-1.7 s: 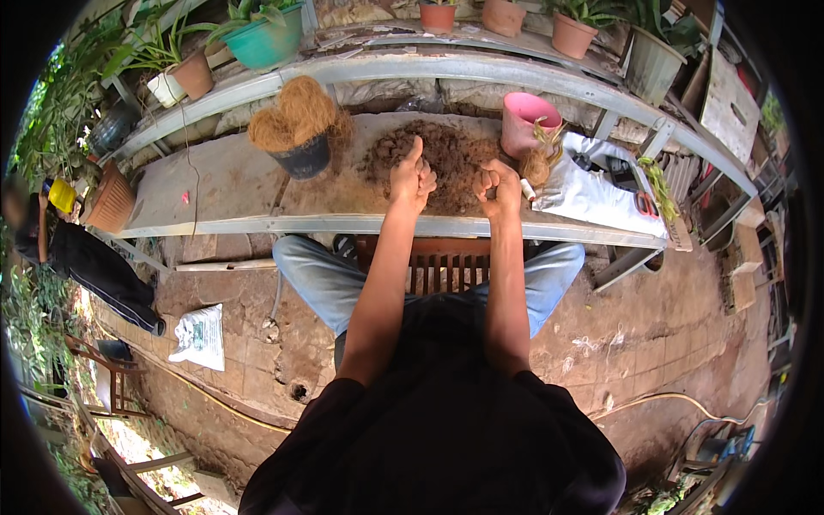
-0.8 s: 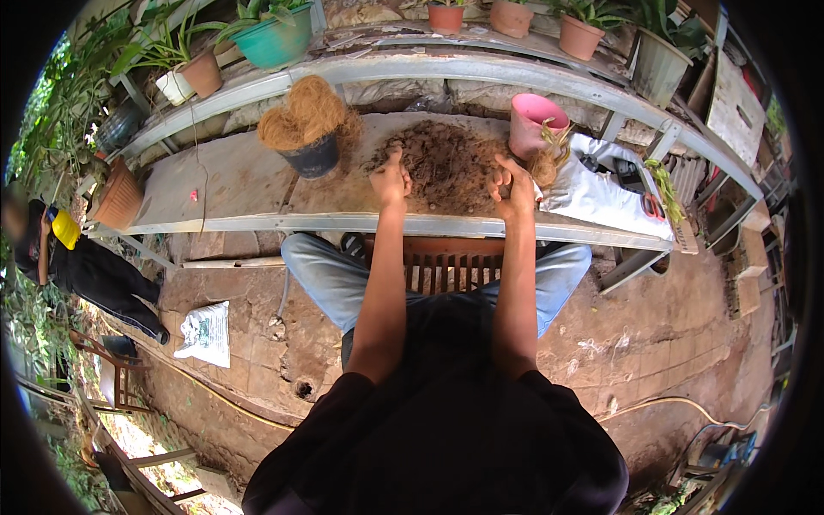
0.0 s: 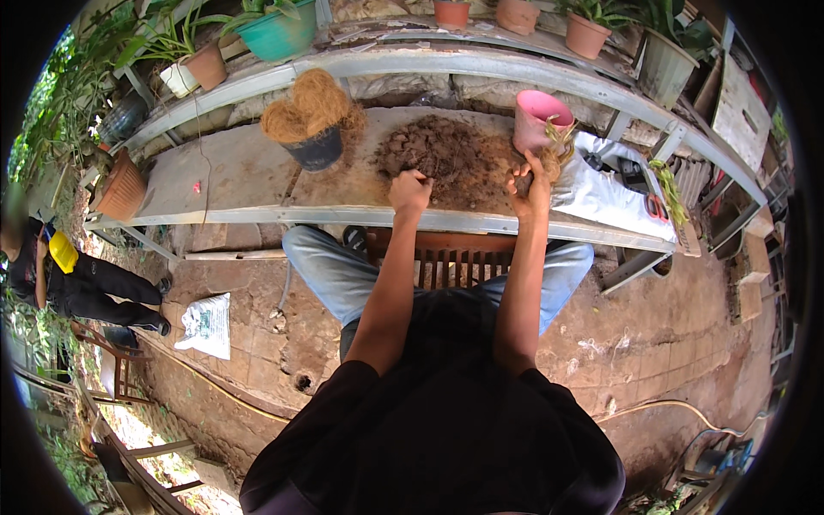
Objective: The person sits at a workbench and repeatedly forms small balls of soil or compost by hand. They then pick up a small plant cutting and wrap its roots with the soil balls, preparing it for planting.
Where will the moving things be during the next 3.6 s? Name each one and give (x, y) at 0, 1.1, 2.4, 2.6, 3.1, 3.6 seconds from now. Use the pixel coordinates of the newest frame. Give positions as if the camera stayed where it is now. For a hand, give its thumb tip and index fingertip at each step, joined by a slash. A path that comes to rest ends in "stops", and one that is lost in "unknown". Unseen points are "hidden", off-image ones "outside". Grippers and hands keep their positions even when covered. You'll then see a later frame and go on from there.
small brown soil ball: hidden (397, 167) (390, 166) (388, 166) (394, 153) (401, 140)
small brown soil ball: (523, 184) (513, 181) (478, 182) (480, 181) (487, 183) (506, 185)
left hand: (432, 182)/(422, 182) (392, 146)/(387, 134) (372, 150)/(384, 158) (373, 144)/(384, 161) (382, 142)/(389, 166) (388, 116)/(398, 129)
right hand: (531, 153)/(528, 172) (518, 149)/(515, 166) (470, 151)/(473, 168) (474, 149)/(476, 167) (488, 144)/(485, 166) (510, 149)/(509, 171)

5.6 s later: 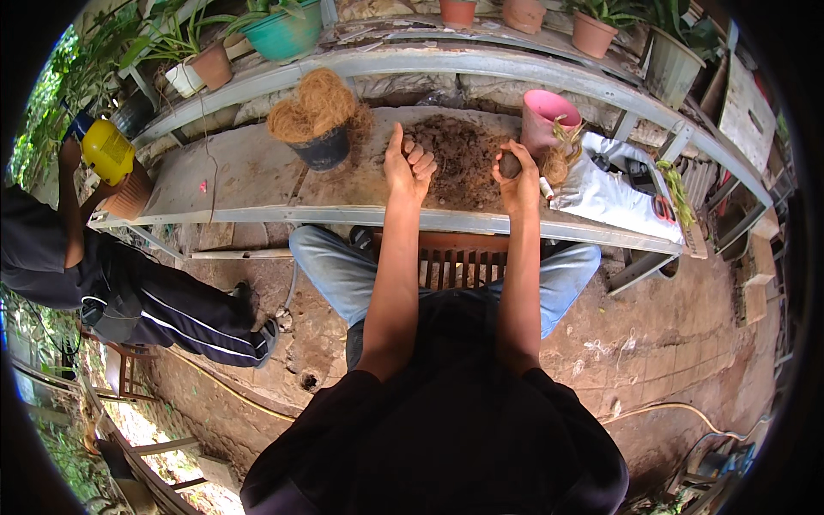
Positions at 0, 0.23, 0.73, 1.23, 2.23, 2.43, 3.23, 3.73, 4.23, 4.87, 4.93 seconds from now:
small brown soil ball: (409, 149) (418, 153) (419, 148) (400, 163) (396, 163) (406, 146) (408, 163) (405, 169) (414, 153) hidden hidden
small brown soil ball: (510, 165) (507, 163) (511, 166) (510, 172) (520, 184) (516, 160) (520, 179) (528, 185) (523, 166) hidden hidden
left hand: (394, 133)/(405, 153) (399, 128)/(417, 136) (404, 126)/(420, 138) (380, 132)/(391, 149) (380, 140)/(393, 157) (390, 134)/(404, 140) (382, 132)/(397, 153) (379, 135)/(395, 156) (408, 138)/(410, 131) (397, 138)/(398, 164) (400, 137)/(399, 163)
right hand: (514, 145)/(510, 146) (511, 148)/(511, 145) (512, 148)/(510, 148) (512, 147)/(508, 154) (523, 149)/(524, 166) (530, 140)/(522, 152) (521, 150)/(525, 167) (532, 150)/(538, 174) (531, 148)/(527, 149) (489, 176)/(494, 169) (483, 178)/(488, 168)

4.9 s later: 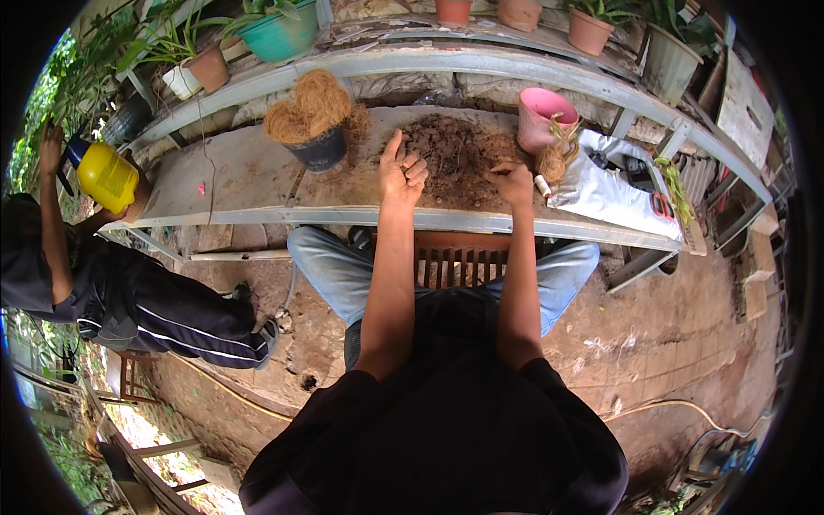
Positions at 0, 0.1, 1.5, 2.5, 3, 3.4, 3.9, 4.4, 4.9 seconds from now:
small brown soil ball: hidden hidden hidden (431, 169) (412, 164) (413, 175) (409, 168) (413, 159) (409, 170)
small brown soil ball: hidden hidden (485, 183) (515, 190) (518, 189) (530, 179) (530, 190) (515, 174) (524, 186)
left hand: (395, 138)/(395, 164) (398, 137)/(397, 163) (446, 143)/(453, 153) (426, 139)/(431, 138) (394, 148)/(408, 154) (399, 145)/(407, 163) (397, 148)/(406, 157) (387, 150)/(412, 143) (384, 155)/(403, 159)
right hand: (487, 175)/(492, 169) (482, 177)/(487, 167) (480, 153)/(477, 152) (519, 153)/(520, 174) (536, 159)/(530, 169) (534, 160)/(528, 160) (533, 161)/(532, 173) (519, 149)/(515, 156) (525, 157)/(526, 170)

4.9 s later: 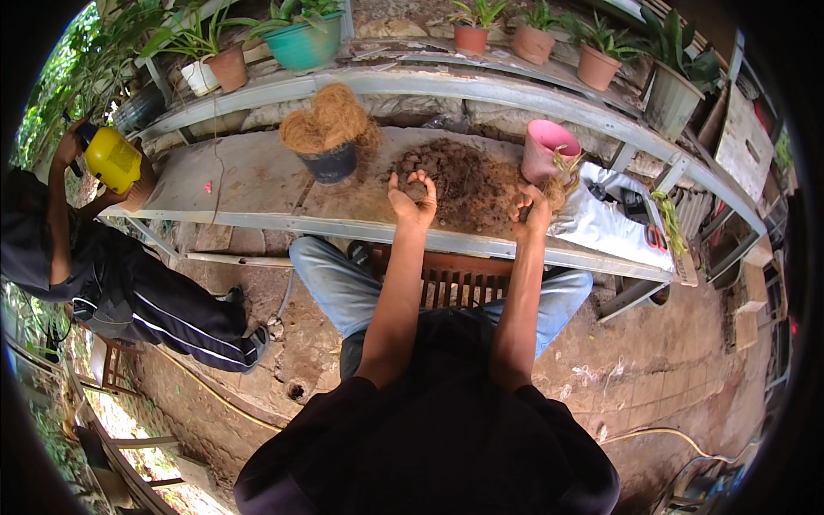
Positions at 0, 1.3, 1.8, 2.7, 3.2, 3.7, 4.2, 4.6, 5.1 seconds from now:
small brown soil ball: (415, 191) hidden (423, 181) (427, 179) (419, 187) (429, 172) (428, 182) (442, 174) (435, 174)
small brown soil ball: (524, 212) (519, 207) (521, 188) (514, 195) (522, 203) (522, 200) (526, 201) stops
left hand: (392, 174)/(410, 179) (383, 166)/(402, 182) (413, 159)/(427, 169) (418, 157)/(433, 166) (411, 161)/(417, 181) (416, 156)/(433, 159) (422, 158)/(432, 162) (436, 159)/(443, 161) (430, 161)/(435, 163)
right hand: (526, 185)/(527, 197) (522, 180)/(519, 185) (531, 175)/(526, 179) (525, 175)/(519, 180) (526, 177)/(522, 185) (531, 176)/(524, 186) (535, 177)/(528, 186) stops

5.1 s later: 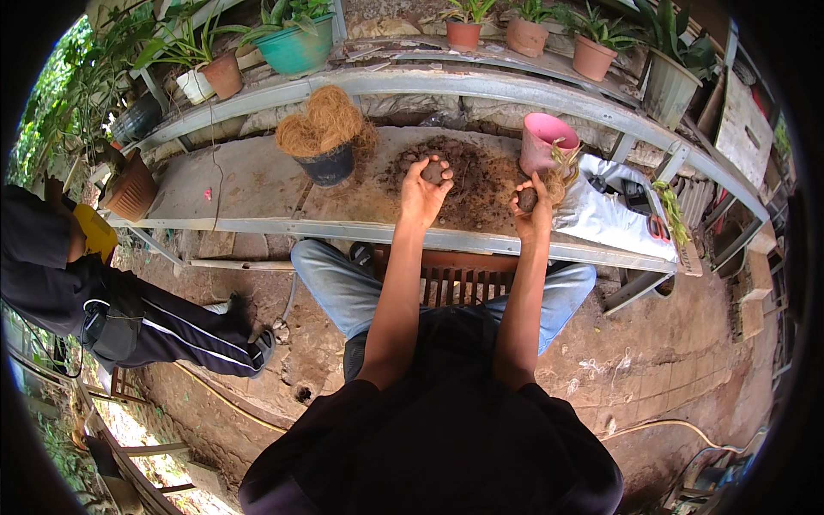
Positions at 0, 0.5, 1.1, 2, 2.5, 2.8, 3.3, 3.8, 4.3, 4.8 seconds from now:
small brown soil ball: (433, 173) (419, 175) (411, 188) (412, 192) (414, 191) (414, 190) (411, 192) hidden hidden hidden
small brown soil ball: (528, 200) (524, 193) (521, 186) (529, 200) (540, 203) (542, 200) (540, 201) (544, 202) (552, 209) (518, 207)
left hand: (427, 160)/(432, 161) (413, 160)/(423, 167) (396, 164)/(405, 174) (403, 162)/(403, 185) (411, 158)/(404, 181) (404, 163)/(406, 179) (399, 167)/(405, 178) (466, 184)/(460, 182) (471, 190)/(458, 177) (472, 146)/(459, 147)
right hand: (537, 175)/(530, 183) (537, 170)/(528, 181) (532, 169)/(525, 177) (538, 173)/(534, 184) (544, 178)/(545, 189) (551, 174)/(550, 186) (550, 173)/(547, 185) (555, 175)/(550, 188) (562, 187)/(557, 197) (514, 184)/(517, 184)

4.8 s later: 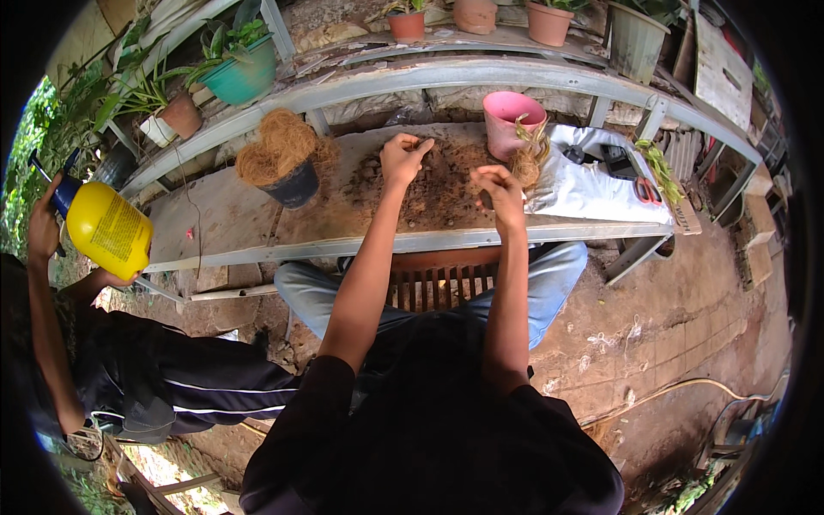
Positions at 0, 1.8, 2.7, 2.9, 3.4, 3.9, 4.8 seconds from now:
small brown soil ball: (487, 198) (445, 193) (454, 182) (455, 182) hidden hidden hidden
left hand: (430, 142)/(418, 144) (414, 154)/(425, 159) (423, 169)/(426, 168) (424, 169)/(426, 170) (426, 169)/(430, 173) (416, 166)/(427, 174) (419, 164)/(427, 176)
right hand: (477, 175)/(481, 174) (429, 174)/(427, 166) (430, 180)/(432, 174) (432, 180)/(437, 173) (433, 181)/(434, 170) (428, 176)/(430, 168) (424, 181)/(425, 177)

